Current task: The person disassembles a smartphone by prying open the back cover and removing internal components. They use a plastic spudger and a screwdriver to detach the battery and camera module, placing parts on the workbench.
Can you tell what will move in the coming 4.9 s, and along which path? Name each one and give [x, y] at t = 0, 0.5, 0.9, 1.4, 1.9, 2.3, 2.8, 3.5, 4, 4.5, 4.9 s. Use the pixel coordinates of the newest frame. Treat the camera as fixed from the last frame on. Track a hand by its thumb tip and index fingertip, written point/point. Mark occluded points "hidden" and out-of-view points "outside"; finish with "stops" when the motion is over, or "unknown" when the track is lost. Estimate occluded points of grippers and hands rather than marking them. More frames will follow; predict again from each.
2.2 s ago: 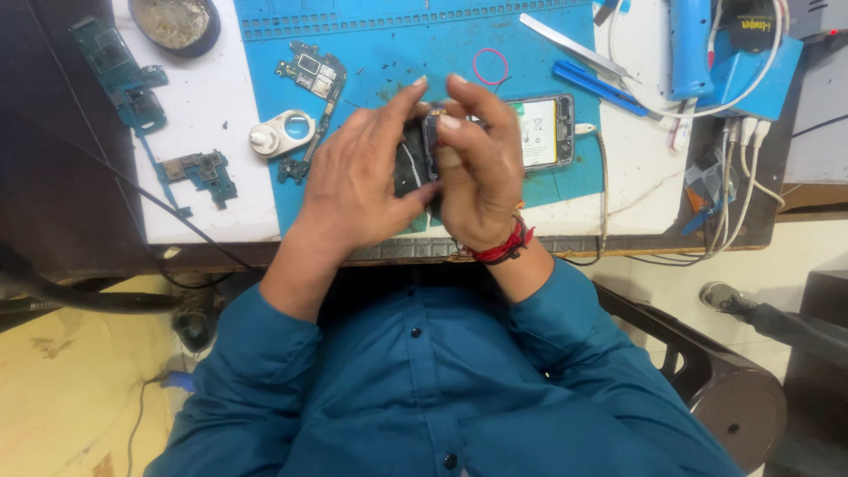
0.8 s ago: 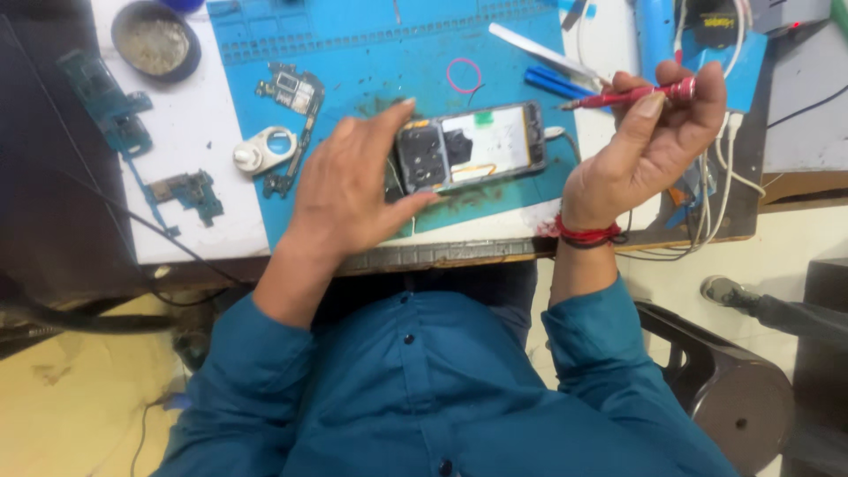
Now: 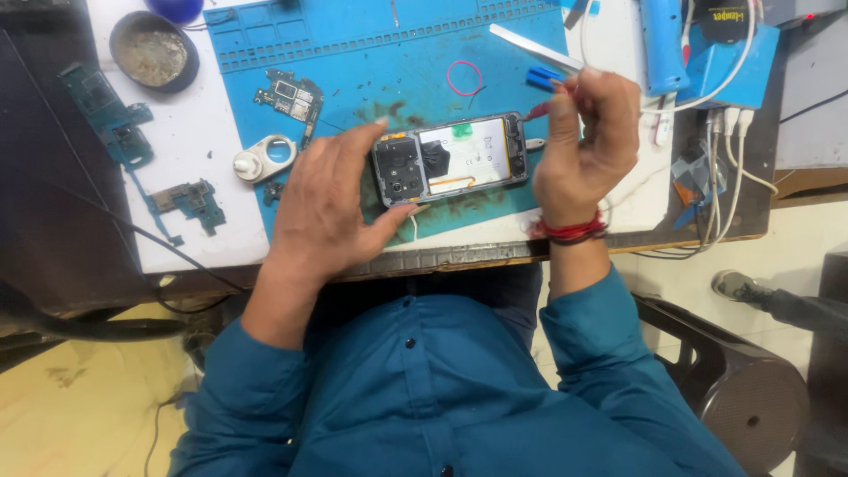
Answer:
opened smartphone: [449, 159] [437, 153] stops
red screwdriver: [550, 105] [517, 102] [535, 86] [533, 93] [536, 93] [576, 98] [556, 87] [521, 85] [525, 82] stops
left hand: [410, 211]/[379, 125] [418, 195]/[386, 134] [495, 204]/[491, 169] [492, 200]/[485, 171] [491, 200]/[485, 172] [484, 186]/[478, 157] [476, 177]/[469, 167] [475, 177]/[468, 170] [473, 178]/[468, 169] [474, 178]/[468, 168] [475, 174]/[457, 177]
right hand: [560, 94]/[584, 65] [533, 90]/[540, 57] [532, 94]/[544, 54] [553, 86]/[566, 47] [549, 88]/[564, 45] [590, 97]/[636, 60] [577, 85]/[611, 50] [532, 83]/[538, 54] [539, 75]/[551, 32] [543, 72]/[564, 30] [537, 81]/[558, 31]

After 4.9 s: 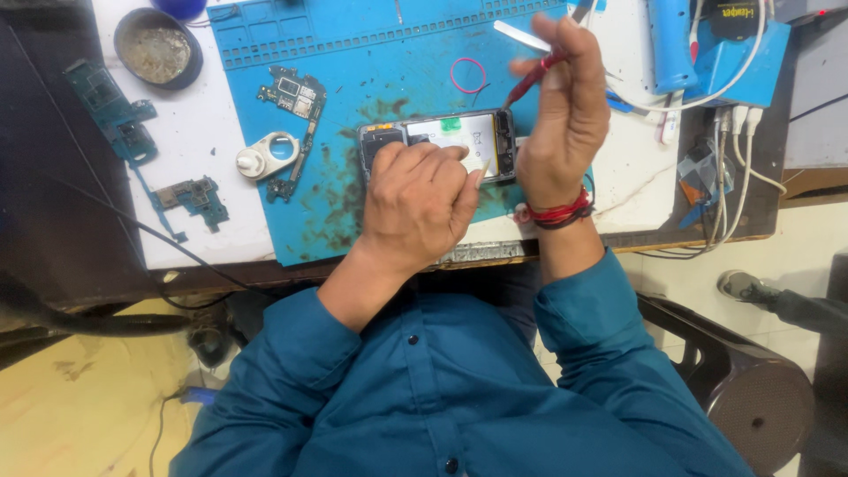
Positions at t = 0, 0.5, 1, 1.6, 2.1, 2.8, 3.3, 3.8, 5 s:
red screwdriver: [533, 77] [571, 97] [570, 112] [528, 117] [535, 112] [540, 107] [563, 131] [562, 133] [521, 139]
left hand: [478, 172]/[460, 175] [477, 172]/[471, 146] [480, 176]/[470, 164] [425, 113]/[420, 102] [496, 187]/[489, 156] [494, 191]/[487, 156] [497, 186]/[488, 156] [492, 184]/[481, 180] [487, 186]/[482, 177]
right hand: [542, 78]/[563, 28] [584, 100]/[629, 57] [583, 113]/[622, 82] [538, 107]/[550, 74] [546, 108]/[554, 75] [553, 101]/[572, 63] [584, 135]/[626, 100] [577, 140]/[614, 110] [512, 141]/[516, 130]

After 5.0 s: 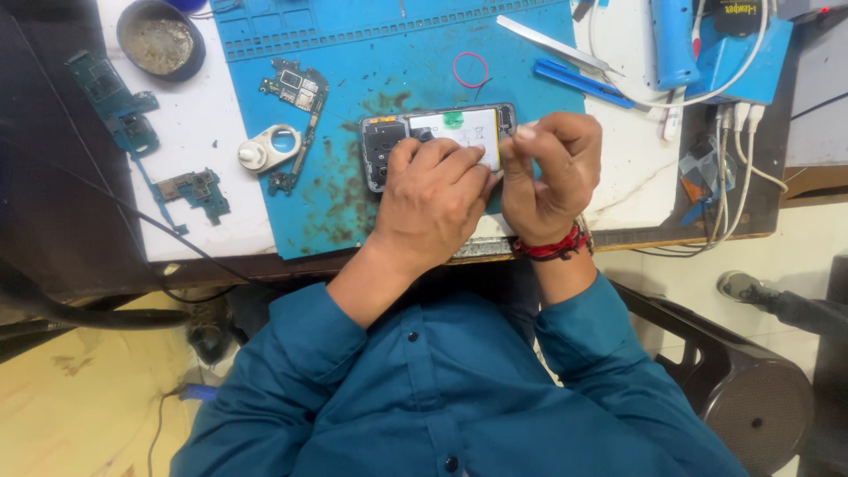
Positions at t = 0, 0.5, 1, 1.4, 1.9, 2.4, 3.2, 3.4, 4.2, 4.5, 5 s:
red screwdriver: [523, 134] [546, 129] [546, 123] [542, 126] [543, 123] [571, 141] [539, 161] [535, 161] [544, 152] [547, 152] [582, 149]
right hand: [514, 136]/[519, 125] [556, 130]/[574, 106] [562, 119]/[578, 89] [563, 120]/[580, 83] [563, 120]/[581, 85] [589, 146]/[640, 113] [549, 162]/[568, 141] [554, 153]/[568, 133] [564, 150]/[582, 121] [573, 150]/[595, 119] [595, 151]/[637, 123]

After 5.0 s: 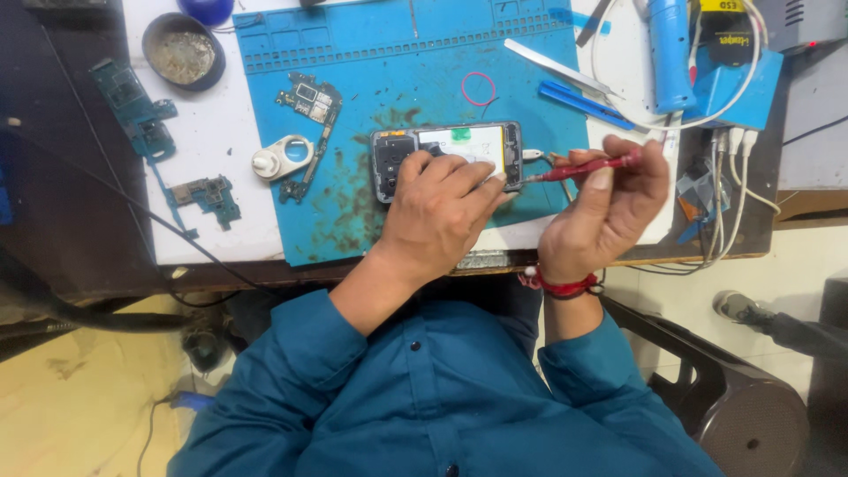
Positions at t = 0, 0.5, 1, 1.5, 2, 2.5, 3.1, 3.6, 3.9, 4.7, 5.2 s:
red screwdriver: [583, 167] [562, 174] [541, 185] [536, 176] [542, 173] [541, 171] [577, 165] [579, 131] [584, 141] [535, 128] [497, 192]
left hand: [502, 201]/[500, 182] [496, 194]/[491, 186] [496, 195]/[491, 188] [493, 196]/[491, 188] [495, 196]/[491, 187] [494, 195]/[492, 184] [501, 200]/[499, 181] [503, 193]/[482, 197] [499, 188]/[492, 171] [405, 113]/[376, 47] [437, 209]/[392, 105]
right hand: [596, 170]/[636, 144] [582, 180]/[620, 158] [553, 184]/[582, 171] [553, 179]/[572, 154] [563, 173]/[579, 146] [556, 172]/[573, 146] [595, 168]/[647, 141] [595, 135]/[640, 111] [596, 146]/[644, 121] [539, 149]/[552, 112] [479, 203]/[480, 163]

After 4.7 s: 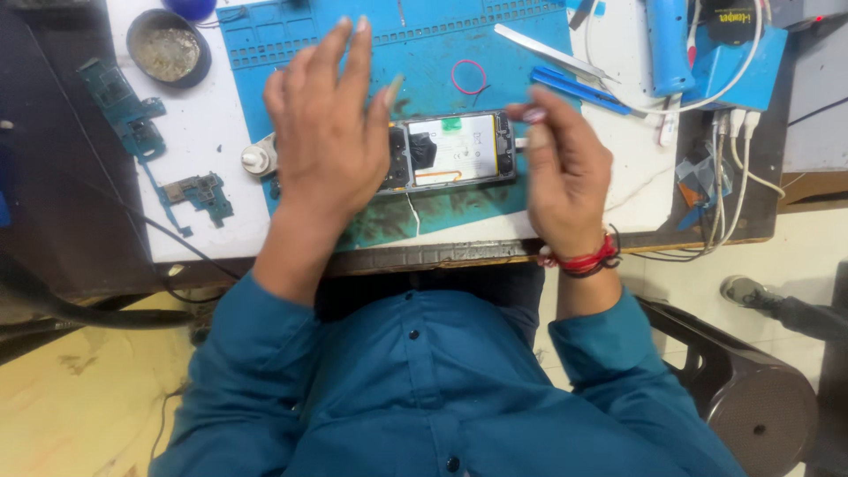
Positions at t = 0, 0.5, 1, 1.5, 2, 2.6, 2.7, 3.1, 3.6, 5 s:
opened smartphone: [440, 152] [446, 153] [466, 157] [364, 134] [315, 112] [367, 210] [368, 212] [369, 212] [371, 206] [376, 112]
red screwdriver: [530, 115] [492, 182] [521, 141] [500, 92] [498, 62] stops
white charging cable: [521, 143] [521, 143] [521, 143] [521, 143] [464, 243] [466, 259] stops
left hand: [396, 104]/[364, 37] [432, 200]/[383, 96] [390, 211]/[396, 191] [396, 144]/[395, 102] [354, 126]/[345, 80] [413, 217]/[399, 193] [413, 220]/[399, 197] [417, 218]/[407, 198] [423, 210]/[417, 191] [387, 112]/[400, 76]
right hand: [534, 137]/[545, 98] [474, 193]/[474, 152] [503, 148]/[501, 129] [484, 113]/[490, 86] [461, 246]/[464, 239] [451, 191]/[482, 173] [448, 190]/[479, 174] [456, 194]/[475, 182] [453, 195]/[464, 181] [444, 154]/[465, 164]

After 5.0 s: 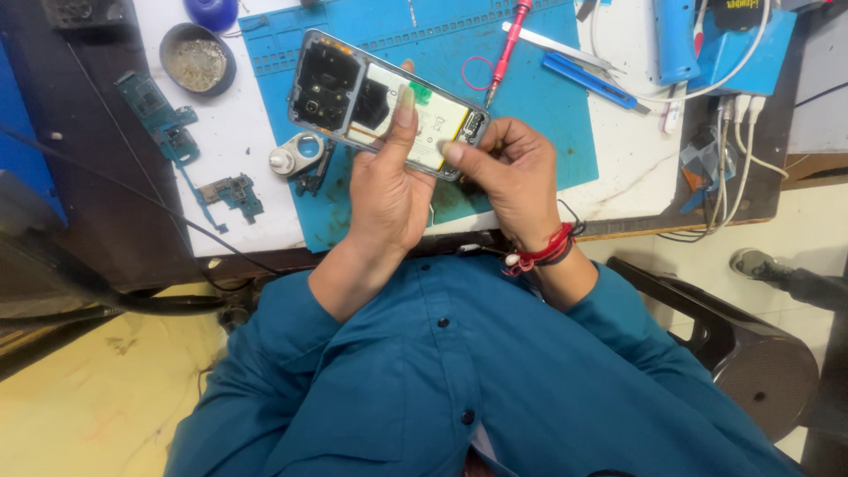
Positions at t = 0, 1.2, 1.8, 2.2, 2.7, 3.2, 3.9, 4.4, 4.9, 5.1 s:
opened smartphone: [390, 109] [444, 174] [417, 200] [405, 186] [398, 142] [395, 130] [388, 103] [380, 111] [370, 158] [364, 168]
left hand: [401, 109]/[411, 72] [402, 171]/[453, 140] [413, 174]/[425, 159] [395, 158]/[406, 137] [384, 122]/[390, 97] [374, 104]/[382, 85] [359, 88]/[362, 63] [360, 97]/[363, 70] [273, 162]/[356, 152] [267, 178]/[354, 160]
right hand: [455, 147]/[476, 156] [487, 118]/[512, 93] [459, 209]/[462, 209] [459, 247]/[470, 236] [461, 199]/[476, 203] [457, 178]/[470, 182] [459, 164]/[475, 154] [457, 171]/[480, 158] [454, 189]/[478, 183] [456, 194]/[475, 186]

